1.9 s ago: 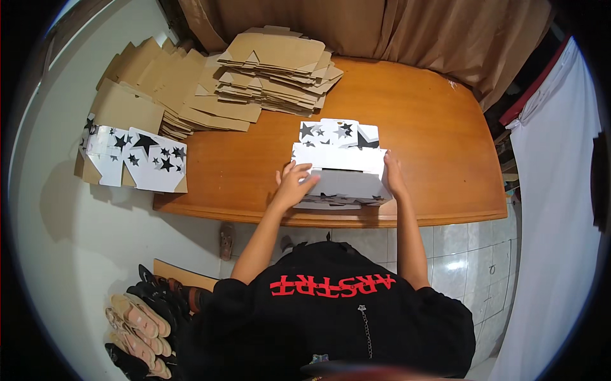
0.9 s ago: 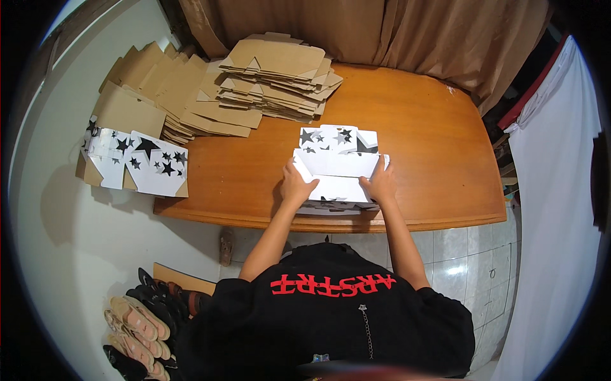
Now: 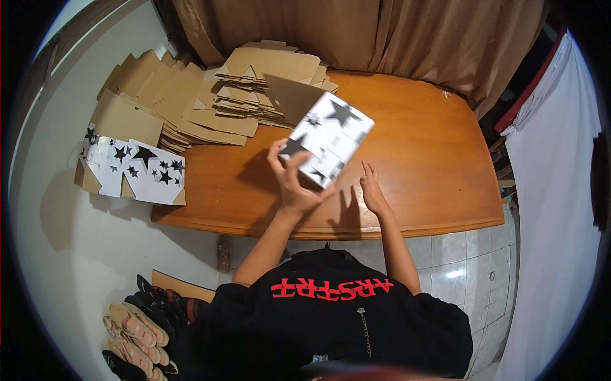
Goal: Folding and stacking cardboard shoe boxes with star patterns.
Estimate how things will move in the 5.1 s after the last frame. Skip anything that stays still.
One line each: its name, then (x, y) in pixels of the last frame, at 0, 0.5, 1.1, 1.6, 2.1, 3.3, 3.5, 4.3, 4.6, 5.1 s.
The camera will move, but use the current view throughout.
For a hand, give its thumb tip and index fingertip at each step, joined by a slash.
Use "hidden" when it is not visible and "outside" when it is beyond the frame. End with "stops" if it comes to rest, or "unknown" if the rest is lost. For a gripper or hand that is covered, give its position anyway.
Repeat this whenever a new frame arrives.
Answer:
white star-patterned shoe box: (325, 138) (329, 161) (334, 168) (331, 171) (330, 167) (334, 167) (336, 167) (335, 168) (334, 166) (331, 172)
left hand: (332, 179)/(308, 154) (358, 218)/(369, 208) (313, 197)/(314, 186) (313, 197)/(309, 192) (316, 193)/(308, 196) (315, 184)/(296, 163) (324, 192)/(296, 164) (327, 189)/(295, 164) (328, 185)/(293, 163) (339, 201)/(317, 198)
right hand: (363, 176)/(369, 160) (368, 165)/(375, 165) (386, 148)/(390, 139) (356, 186)/(368, 185) (339, 196)/(347, 179) (339, 195)/(351, 175) (336, 191)/(347, 174) (334, 186)/(341, 175) (359, 166)/(373, 152) (365, 166)/(376, 160)

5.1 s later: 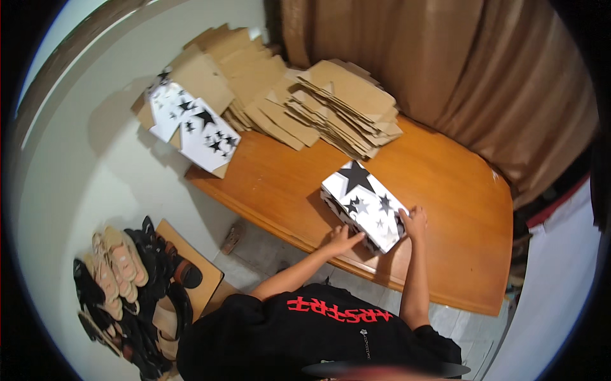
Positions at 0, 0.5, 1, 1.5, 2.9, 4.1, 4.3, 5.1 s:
white star-patterned shoe box: (365, 207) (305, 197) (70, 125) hidden hidden hidden hidden hidden
white star-patterned shoe box: (191, 119) (191, 119) (191, 119) (191, 119) (191, 119) (196, 118) (196, 119) (277, 122)
left hand: (362, 235)/(343, 225) (306, 241)/(283, 208) (124, 274)/(43, 203) unknown
right hand: (397, 214)/(408, 212) (333, 236)/(342, 207) (167, 229)/(173, 127) unknown

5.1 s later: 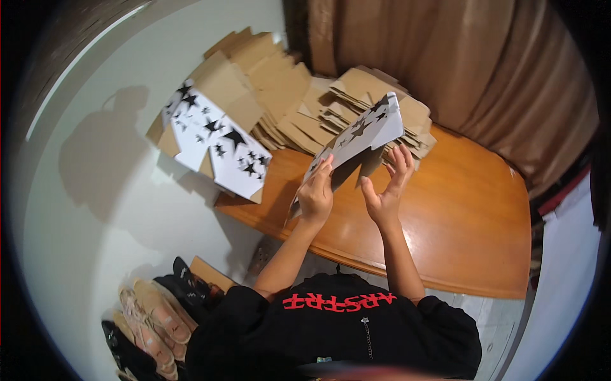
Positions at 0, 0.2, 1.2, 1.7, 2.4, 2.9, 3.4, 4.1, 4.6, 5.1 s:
white star-patterned shoe box: (351, 148) (393, 170) (446, 222) (440, 247) (423, 237) (425, 239) (430, 239) (423, 236) (424, 238) (422, 243)
left hand: (329, 171)/(328, 169) (375, 179)/(376, 176) (440, 195)/(460, 167) (414, 272)/(403, 244) (382, 217)/(388, 215) (395, 222)/(393, 216) (412, 234)/(417, 231) (407, 252)/(403, 226) (416, 279)/(423, 238) (412, 286)/(425, 244)
right hand: (366, 180)/(394, 149) (420, 205)/(437, 180) (496, 247)/(500, 231) (485, 253)/(487, 239) (471, 257)/(471, 243) (459, 246)/(472, 240) (462, 243)/(478, 222) (460, 254)/(460, 236) (462, 252)/(460, 236) (480, 251)/(474, 251)

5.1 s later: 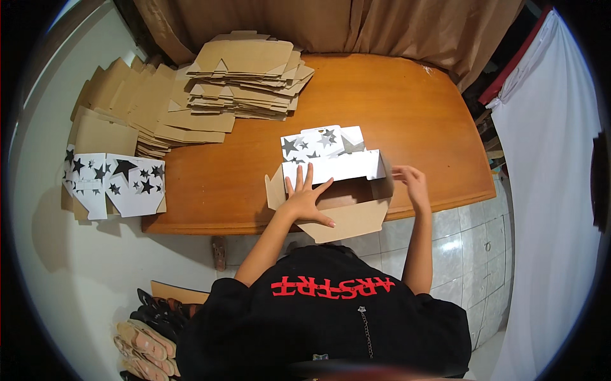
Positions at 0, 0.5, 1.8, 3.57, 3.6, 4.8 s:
white star-patterned shoe box: (330, 181) (330, 181) (330, 177) (329, 172) (330, 170) (320, 141)
left hand: (331, 232)/(331, 182) (333, 230)/(329, 187) (325, 226)/(316, 202) (296, 192)/(284, 190) (297, 192)/(284, 189) (347, 206)/(358, 188)
right hand: (402, 168)/(396, 170) (360, 182)/(375, 152) (356, 178)/(379, 151) (360, 173)/(383, 153) (361, 172)/(384, 152) (356, 149)/(369, 152)

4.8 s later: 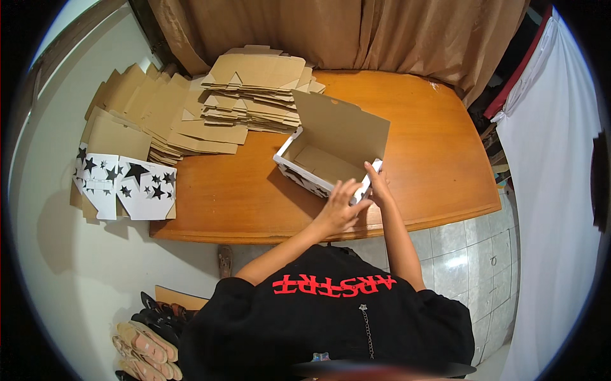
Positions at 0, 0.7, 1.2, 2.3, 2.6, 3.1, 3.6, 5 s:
left hand: (356, 218)/(367, 201) (306, 184)/(305, 169) (310, 192)/(311, 185) (307, 167)/(299, 154) (312, 165)/(303, 155) (315, 173)/(310, 162) (327, 176)/(324, 166) (332, 177)/(331, 168)
right hand: (365, 164)/(378, 167) (377, 148)/(393, 136) (353, 183)/(357, 179) (350, 180)/(352, 173) (355, 179)/(357, 171) (358, 183)/(360, 174) (340, 179)/(342, 178) (340, 177)/(340, 175)

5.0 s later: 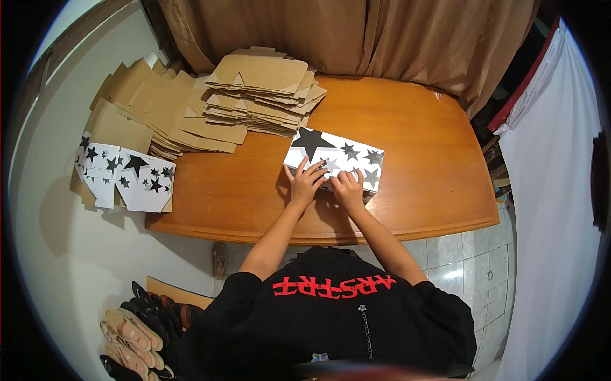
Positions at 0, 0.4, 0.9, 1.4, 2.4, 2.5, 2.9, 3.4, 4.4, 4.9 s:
white star-patterned shoe box: (334, 161) (330, 162) (326, 179) (182, 124) hidden hidden hidden hidden hidden hidden
left hand: (326, 181)/(325, 172) (329, 180)/(324, 169) (343, 213)/(321, 204) (232, 252)/(162, 195) unknown
right hand: (333, 181)/(334, 179) (355, 158)/(365, 144) (361, 192)/(359, 180) (258, 201)/(259, 143) unknown

